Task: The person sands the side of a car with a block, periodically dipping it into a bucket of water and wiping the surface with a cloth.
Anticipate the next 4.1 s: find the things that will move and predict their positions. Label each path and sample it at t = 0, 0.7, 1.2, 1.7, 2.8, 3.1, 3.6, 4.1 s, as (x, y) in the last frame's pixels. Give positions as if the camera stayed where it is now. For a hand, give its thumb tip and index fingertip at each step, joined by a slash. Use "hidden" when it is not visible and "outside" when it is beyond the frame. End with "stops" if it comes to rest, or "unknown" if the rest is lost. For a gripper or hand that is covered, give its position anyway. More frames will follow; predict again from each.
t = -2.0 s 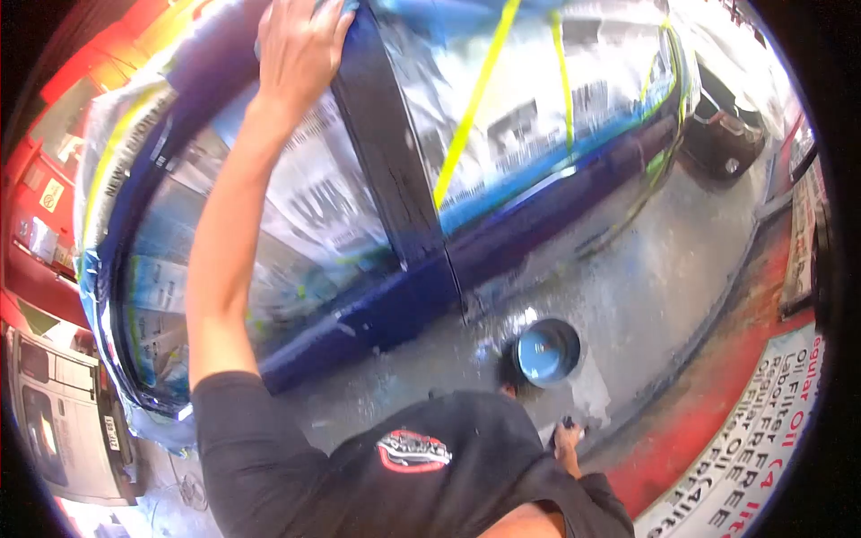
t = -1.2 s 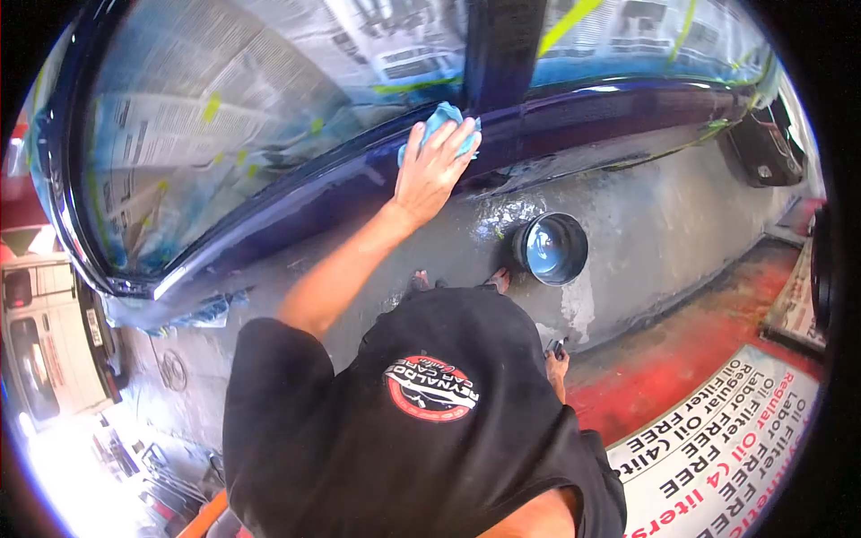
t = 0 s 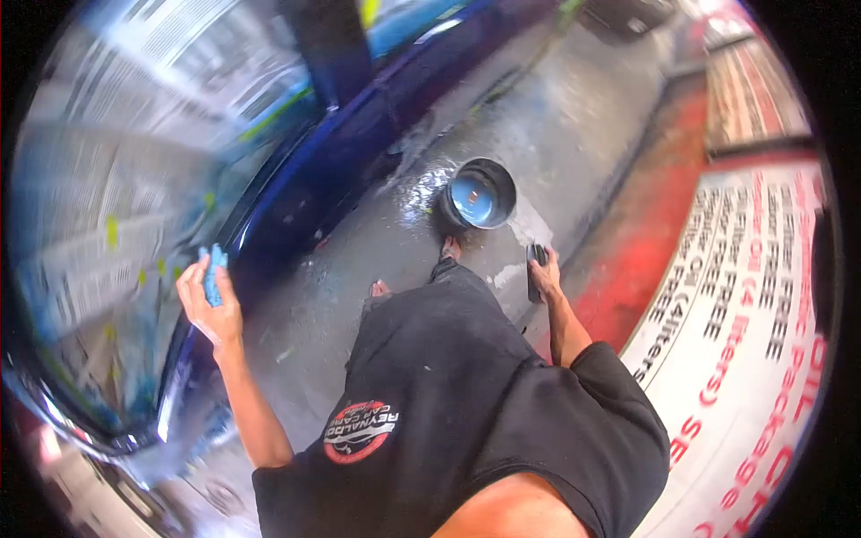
light blue cloth: (213, 276) (340, 4) outside outside outside outside stops
black and yellow sanding block: (537, 272) (528, 88) (514, 15) (529, 0) outside (520, 6) outside outside
left hand: (220, 267)/(204, 255) outside outside outside outside outside outside outside
right hand: (531, 261)/(546, 246) (519, 89)/(540, 79) (501, 17)/(529, 8) outside outside (512, 6)/outside outside outside

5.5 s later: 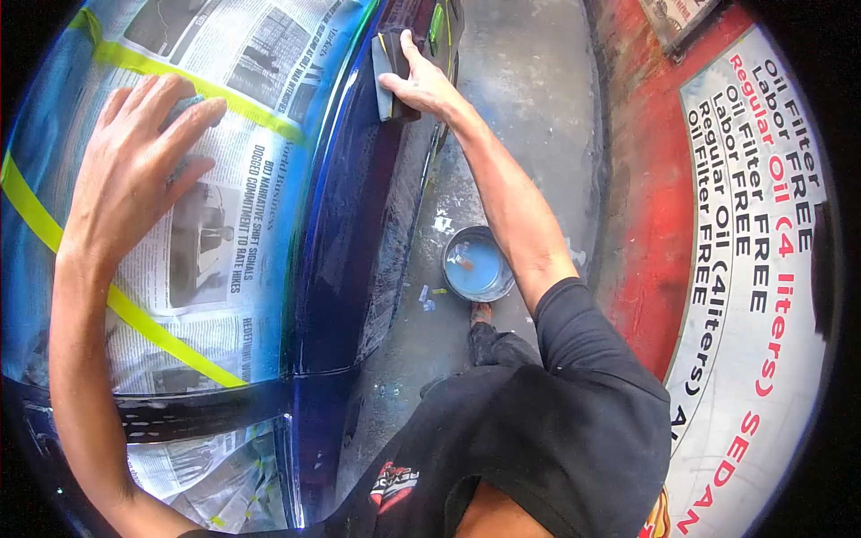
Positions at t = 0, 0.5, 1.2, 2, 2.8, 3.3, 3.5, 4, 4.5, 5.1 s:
light blue cloth: (188, 114) (192, 122) (188, 117) (190, 116) hidden hidden hidden (207, 178) (197, 131) (191, 139)
black and yellow sanding block: (391, 75) (363, 140) (369, 96) (375, 71) (348, 163) (349, 177) (349, 183) (350, 199) (348, 206) (339, 218)
right hand: (384, 78)/(410, 31) (360, 125)/(394, 91) (367, 92)/(397, 57) (374, 63)/(403, 38) (338, 164)/(374, 118) unknown

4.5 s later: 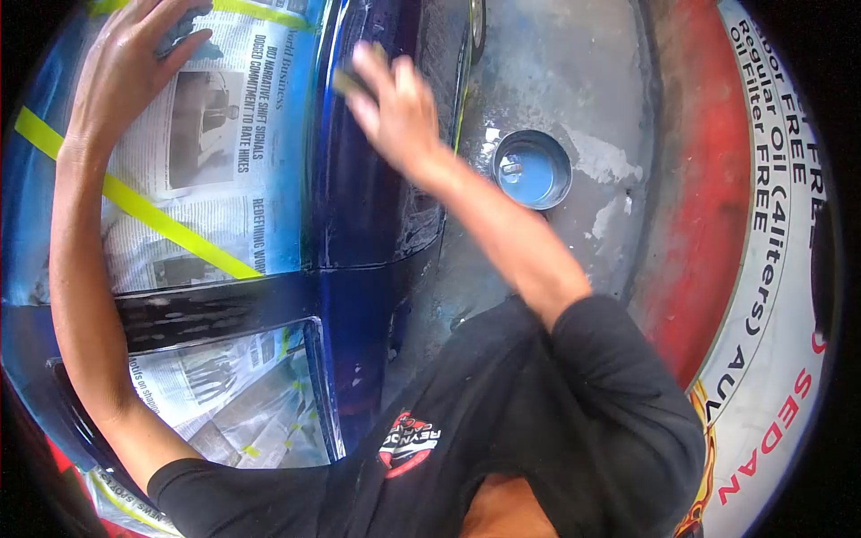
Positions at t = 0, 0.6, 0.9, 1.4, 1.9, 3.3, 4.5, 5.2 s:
black and yellow sanding block: (361, 78) (353, 91) (362, 51) (374, 34) (377, 27) outside outside outside
right hand: (353, 94)/(359, 48) (347, 112)/(348, 65) (354, 69)/(362, 29) (363, 42)/(369, 1) (368, 37)/outside outside outside outside

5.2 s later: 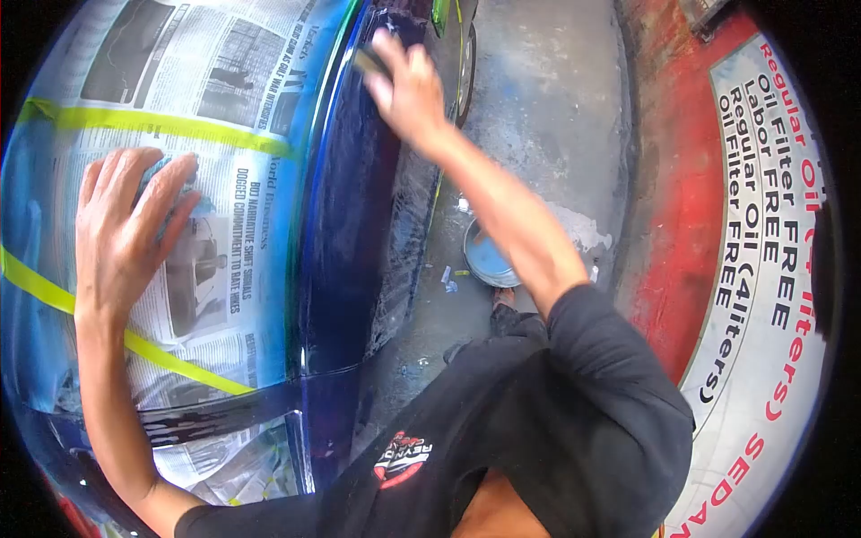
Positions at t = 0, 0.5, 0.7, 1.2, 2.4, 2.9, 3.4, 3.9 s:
black and yellow sanding block: (373, 56) (341, 199) (347, 176) (359, 109) (363, 94) (380, 43) (387, 23) (386, 19)
right hand: (368, 85)/(376, 44) (346, 213)/(332, 183) (346, 207)/(337, 172) (344, 139)/(353, 100) (356, 111)/(370, 69) (366, 65)/(384, 31) (374, 41)/(394, 13) (372, 41)/(392, 14)

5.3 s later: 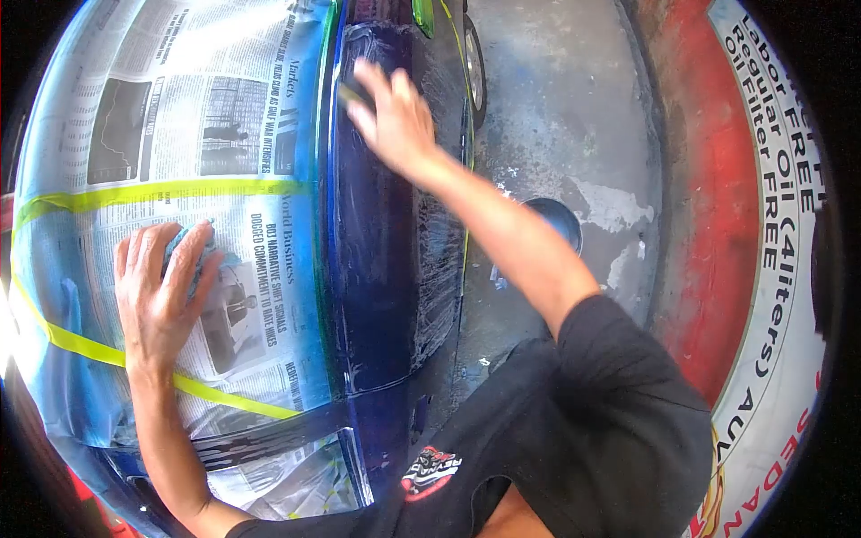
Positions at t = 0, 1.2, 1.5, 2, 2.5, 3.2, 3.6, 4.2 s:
light blue cloth: (186, 253) (186, 256) (187, 254) (187, 256) (185, 256) (179, 243) (192, 272) (360, 243)
black and yellow sanding block: (358, 91) (369, 229) (357, 162) (369, 256) (373, 213) (363, 41) (429, 293) (548, 227)
left hand: (203, 258)/(200, 225) (197, 258)/(196, 222) (196, 258)/(196, 222) (193, 258)/(195, 222) (195, 259)/(197, 225) (200, 259)/(194, 221) (219, 269)/(217, 235) (378, 252)/(374, 230)
right hand: (353, 108)/(360, 67) (363, 237)/(345, 201) (356, 185)/(350, 148) (367, 250)/(349, 222) (370, 220)/(357, 181) (352, 64)/(369, 30) (426, 312)/(417, 275) (542, 235)/(546, 202)

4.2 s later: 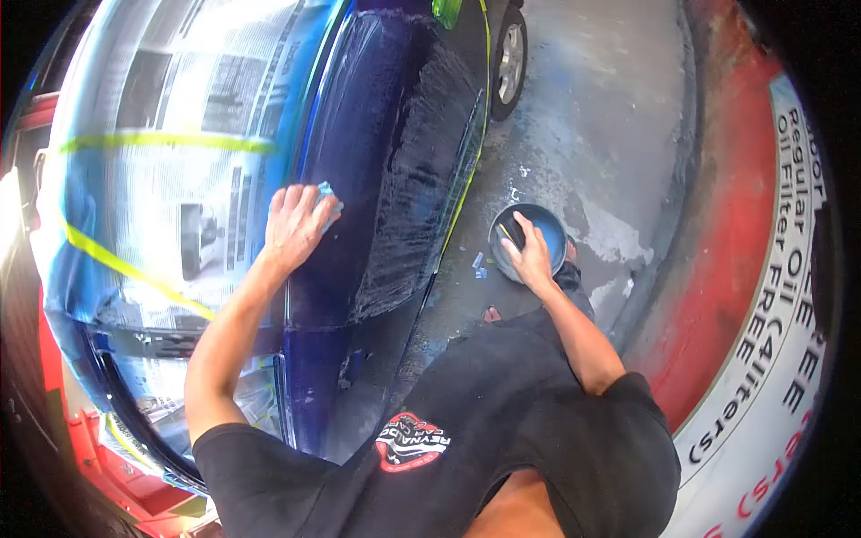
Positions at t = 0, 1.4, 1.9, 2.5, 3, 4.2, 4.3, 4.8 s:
light blue cloth: (320, 204) (522, 234) (520, 245) (421, 156) (375, 24) (308, 263) stops
black and yellow sanding block: (513, 234) (537, 233) (527, 263) (524, 207) (503, 160) (359, 72) (345, 90) (338, 154)
left hand: (334, 215)/(333, 196) (524, 243)/(522, 232) (520, 244)/(517, 243) (432, 171)/(430, 148) (383, 48)/(391, 23) (323, 280)/(327, 264) stops
right hand: (505, 240)/(518, 210) (529, 236)/(543, 236) (522, 249)/(528, 249) (515, 202)/(523, 192) (493, 158)/(501, 137) (350, 98)/(355, 64) (342, 112)/(349, 77) (339, 146)/(335, 114)

